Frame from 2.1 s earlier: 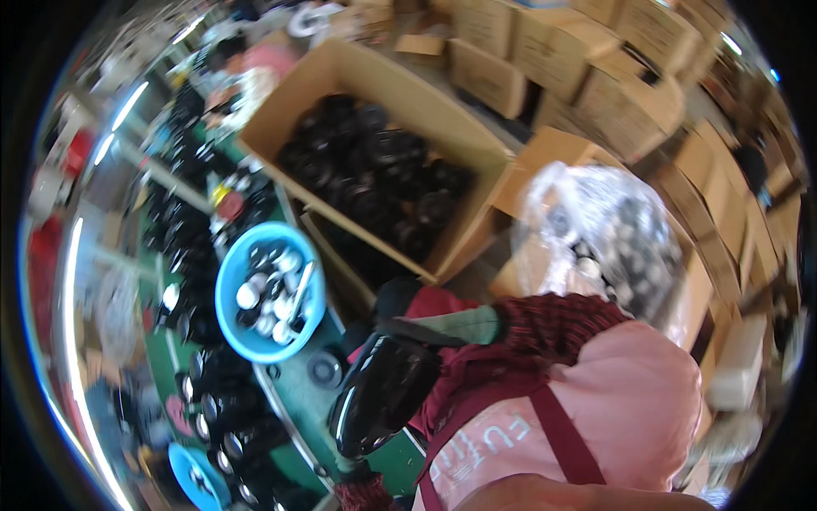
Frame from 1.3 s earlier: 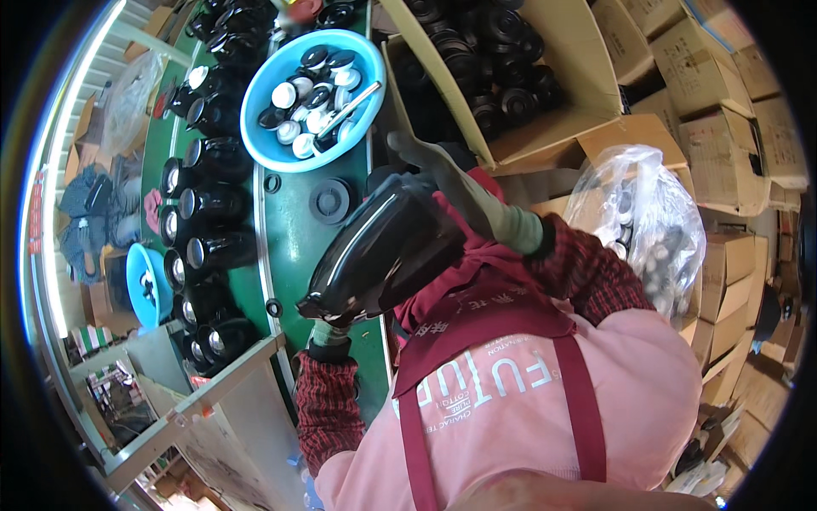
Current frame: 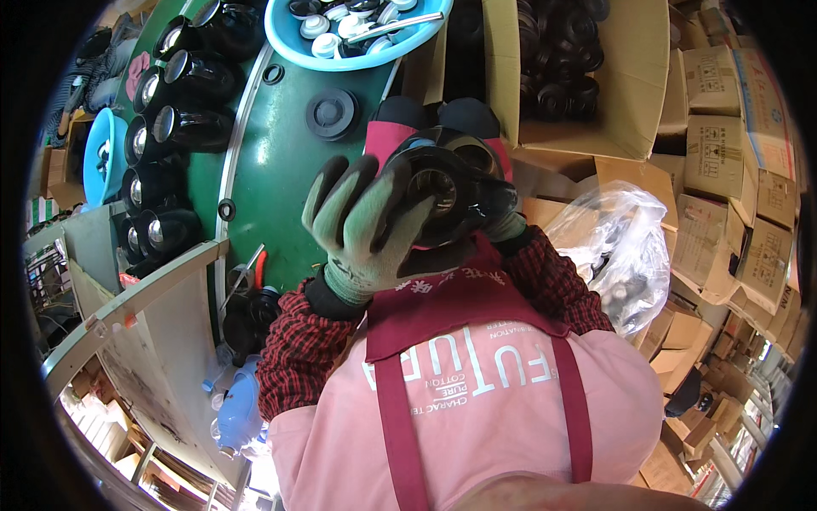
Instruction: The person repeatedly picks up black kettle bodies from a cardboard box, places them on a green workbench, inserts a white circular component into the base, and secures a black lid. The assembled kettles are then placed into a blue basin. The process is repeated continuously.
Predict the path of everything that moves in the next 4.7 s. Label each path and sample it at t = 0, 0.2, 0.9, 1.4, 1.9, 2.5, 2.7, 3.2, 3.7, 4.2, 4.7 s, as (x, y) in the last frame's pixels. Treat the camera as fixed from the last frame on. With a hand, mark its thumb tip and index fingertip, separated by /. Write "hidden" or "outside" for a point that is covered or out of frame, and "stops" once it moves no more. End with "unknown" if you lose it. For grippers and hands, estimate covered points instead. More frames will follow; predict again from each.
black kettle body: (447, 189) (445, 203) (434, 193) (441, 171) (437, 161) (434, 178) (427, 182) (432, 188) (434, 193) stops
metal T-handle wrench: (389, 28) (389, 28) (389, 28) (389, 28) (422, 107) (427, 153) (425, 154) (447, 160) (418, 196) (394, 167) (410, 170)
left hand: (457, 239)/(431, 196) (460, 259)/(426, 218) (456, 237)/(362, 164) (449, 203)/(435, 140) (388, 133)/(375, 80) (411, 151)/(421, 130) (406, 147)/(417, 129) (401, 156)/(415, 137) (420, 111)/(418, 87) (405, 174)/(385, 155) (390, 177)/(413, 156)
right hand: (442, 207)/(461, 142) (438, 217)/(453, 155) (468, 183)/(460, 133) (422, 60)/(417, 27) (459, 107)/(438, 84) (458, 166)/(438, 130) (451, 177)/(438, 133) (461, 126)/(442, 119) (390, 158)/(384, 125) (351, 127)/(367, 130) (413, 181)/(432, 158)

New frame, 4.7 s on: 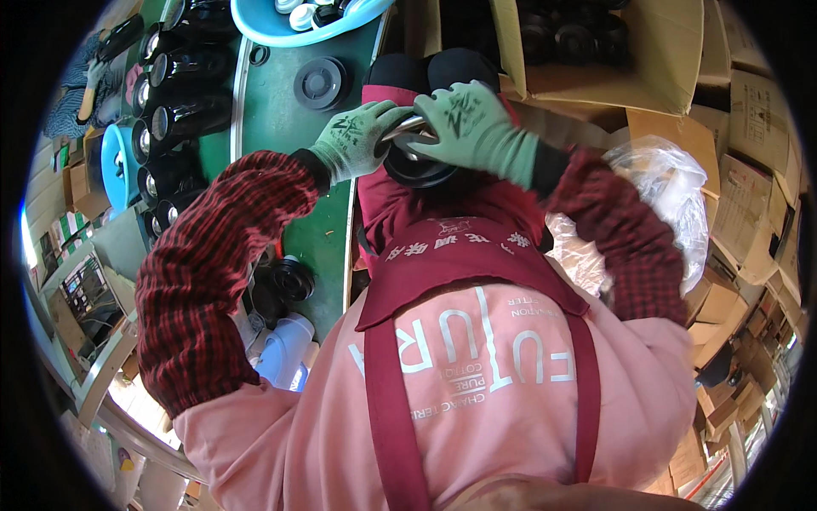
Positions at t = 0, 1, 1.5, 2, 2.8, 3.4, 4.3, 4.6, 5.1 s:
black kettle body: (424, 164) (424, 164) (377, 155) (323, 168) (293, 200) (302, 170) (304, 163) (301, 170) (305, 170)
metal T-handle wrench: (408, 130) (416, 38) (390, 0) outside stops
black and white stopper lid: hidden hidden hidden hidden (272, 200) (261, 182) (272, 178) (269, 183) hidden
left hand: (387, 142)/(407, 116) (386, 90)/(332, 42) (339, 187)/(312, 169) (342, 176)/(323, 148) (294, 220)/(239, 165) (294, 181)/(260, 151) (293, 188)/(262, 152) (301, 191)/(270, 146) (294, 201)/(277, 161)
right hand: (409, 144)/(430, 116) (443, 78)/(465, 87) outside (361, 9)/(365, 7) (320, 178)/(301, 178) (328, 205)/(330, 162) (319, 203)/(314, 159) (322, 204)/(318, 162) (336, 200)/(327, 158)

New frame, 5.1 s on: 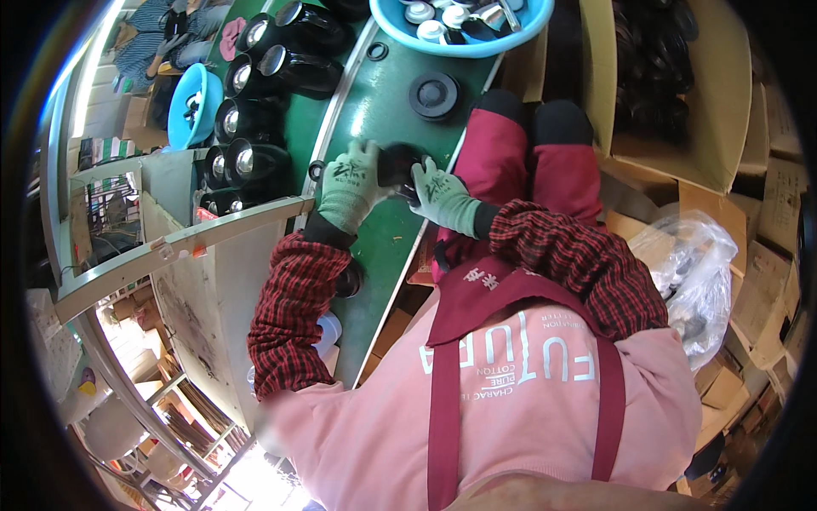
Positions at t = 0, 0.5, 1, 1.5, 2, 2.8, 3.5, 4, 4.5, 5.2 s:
black kettle body: (397, 170) (399, 187) (285, 125) (303, 66) (284, 107) stops
black kettle body: (259, 166) (259, 166) (259, 166) (259, 166) (259, 166) (259, 166) (259, 166) (259, 166) (255, 156) (380, 173)
black and white stopper lid: hidden hidden hidden (274, 60) (256, 103) stops
black round base cap: hidden hidden hidden hidden hidden hidden (623, 106) (419, 80) (426, 87) hidden
stack of black round base caps: hidden hidden hidden hidden hidden hidden (628, 102) (409, 91) (425, 91) (425, 91)
left hand: (381, 193)/(377, 151) (387, 214)/(387, 161) (272, 139)/(268, 104) (327, 111)/(326, 72) (517, 155)/(535, 128) (540, 182)/(554, 156) (532, 164)/(534, 128) (494, 149)/(480, 129) (282, 155)/(262, 149) (393, 224)/(387, 203)
right hand: (412, 209)/(415, 167) (424, 210)/(417, 171) (400, 167)/(388, 129) (636, 124)/(654, 137) (619, 129)/(647, 129) (633, 128)/(663, 131) (638, 127)/(646, 89) (431, 109)/(405, 107) (438, 133)/(410, 108) (409, 216)/(376, 185)

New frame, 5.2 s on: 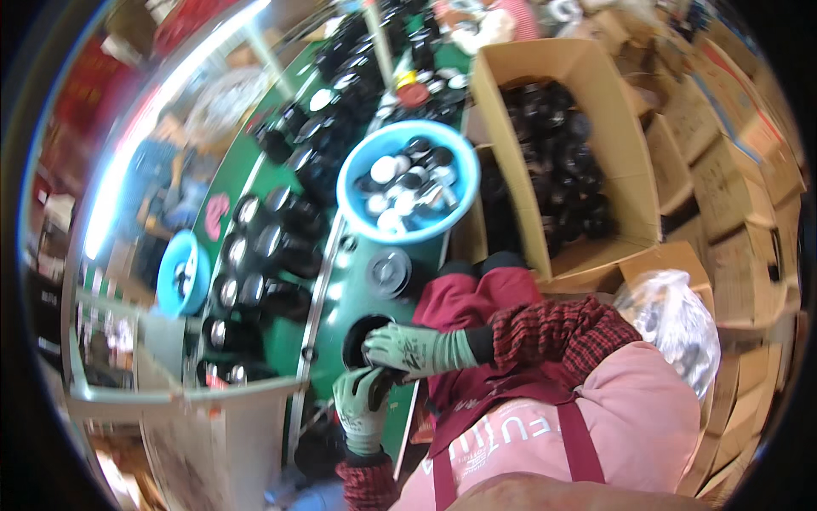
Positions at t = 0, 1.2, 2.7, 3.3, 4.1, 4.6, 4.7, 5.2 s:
black kettle body: (373, 347) (431, 365) (400, 350) (406, 352) (416, 352) (417, 351) (422, 357) (440, 352)
black round base cap: hidden (471, 323) (427, 316) (443, 321) (448, 315) (454, 323) (457, 320) (478, 318)
left hand: (390, 388)/(383, 371) (411, 379)/(422, 363) (399, 384)/(393, 363) (381, 391)/(373, 371) (392, 393)/(384, 372) (397, 396)/(387, 372) (384, 404)/(374, 383) (399, 363)/(394, 342)
right hand: (401, 381)/(369, 359) (472, 346)/(455, 321) (436, 362)/(412, 294) (445, 370)/(425, 303) (462, 338)/(447, 281) (456, 355)/(441, 298) (462, 324)/(442, 287) (462, 304)/(442, 298)

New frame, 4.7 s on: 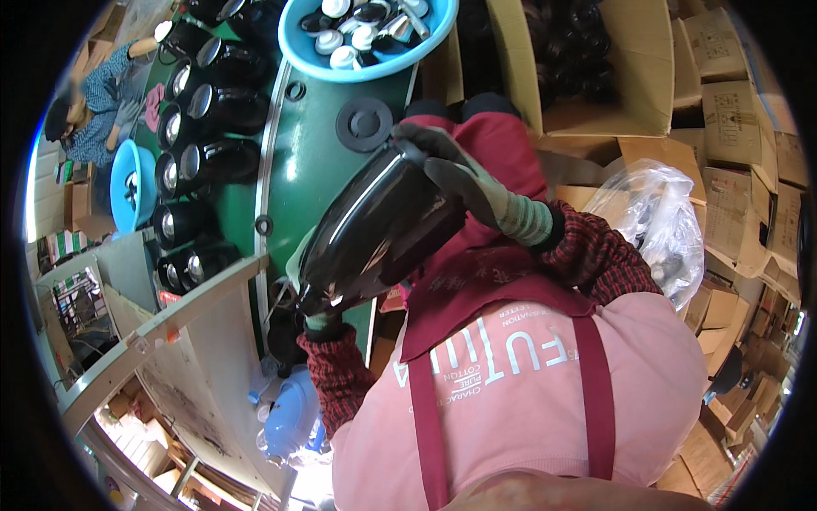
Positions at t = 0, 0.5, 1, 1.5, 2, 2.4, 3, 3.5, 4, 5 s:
black kettle body: (380, 230) (399, 215) (412, 200) (408, 202) (462, 149) (466, 183) (453, 186) (466, 194) (480, 195) (471, 169)
black round base cap: (428, 172) (454, 171) (472, 158) (475, 157) hidden hidden hidden hidden hidden (470, 147)
left hand: (348, 274)/(335, 250) (357, 230)/(350, 203) (357, 219)/(356, 193) (363, 225)/(358, 201) (443, 222)/(396, 164) (483, 227)/(459, 200) (486, 222)/(392, 159) (482, 234)/(463, 196) (494, 245)/(419, 171) (475, 211)/(453, 150)
right hand: (433, 181)/(407, 132) (434, 153)/(408, 145) (454, 128)/(419, 126) (467, 142)/(428, 125) (481, 157)/(467, 121) (488, 191)/(478, 134) (464, 200)/(470, 156) (483, 186)/(454, 165) (498, 164)/(461, 166) (466, 149)/(448, 120)

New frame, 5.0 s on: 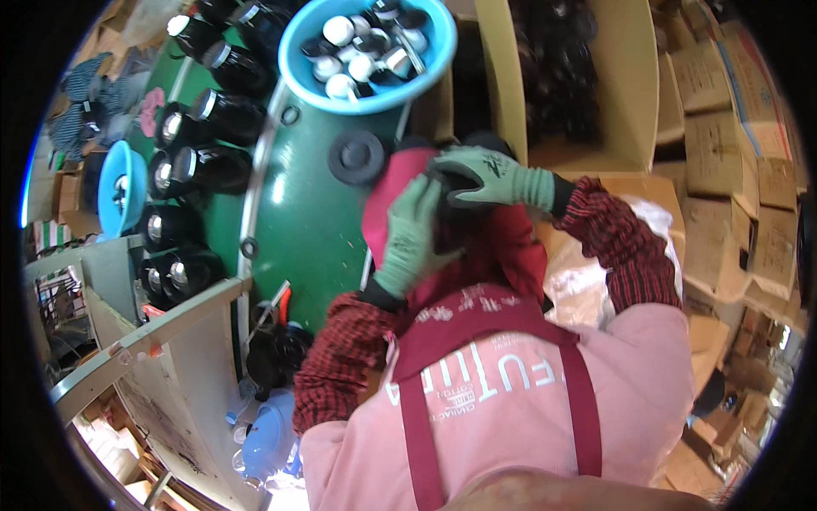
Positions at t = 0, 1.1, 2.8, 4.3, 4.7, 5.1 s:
black kettle body: (457, 207) (450, 208) (441, 235) (456, 228) (333, 248) (325, 233)
metal T-handle wrench: (407, 54) (453, 174) (395, 215) (398, 74) (394, 81) (394, 81)
black round base cap: (457, 185) (448, 203) (418, 222) (456, 216) hidden hidden
left hand: (458, 248)/(441, 188) (440, 158)/(440, 151) (419, 209)/(421, 193) (457, 263)/(435, 224) (359, 262)/(332, 230) (308, 264)/(283, 262)
right hand: (454, 187)/(438, 157) (485, 195)/(459, 157) (363, 173)/(369, 166) (420, 73)/(422, 58) (375, 249)/(358, 218) (362, 246)/(356, 223)

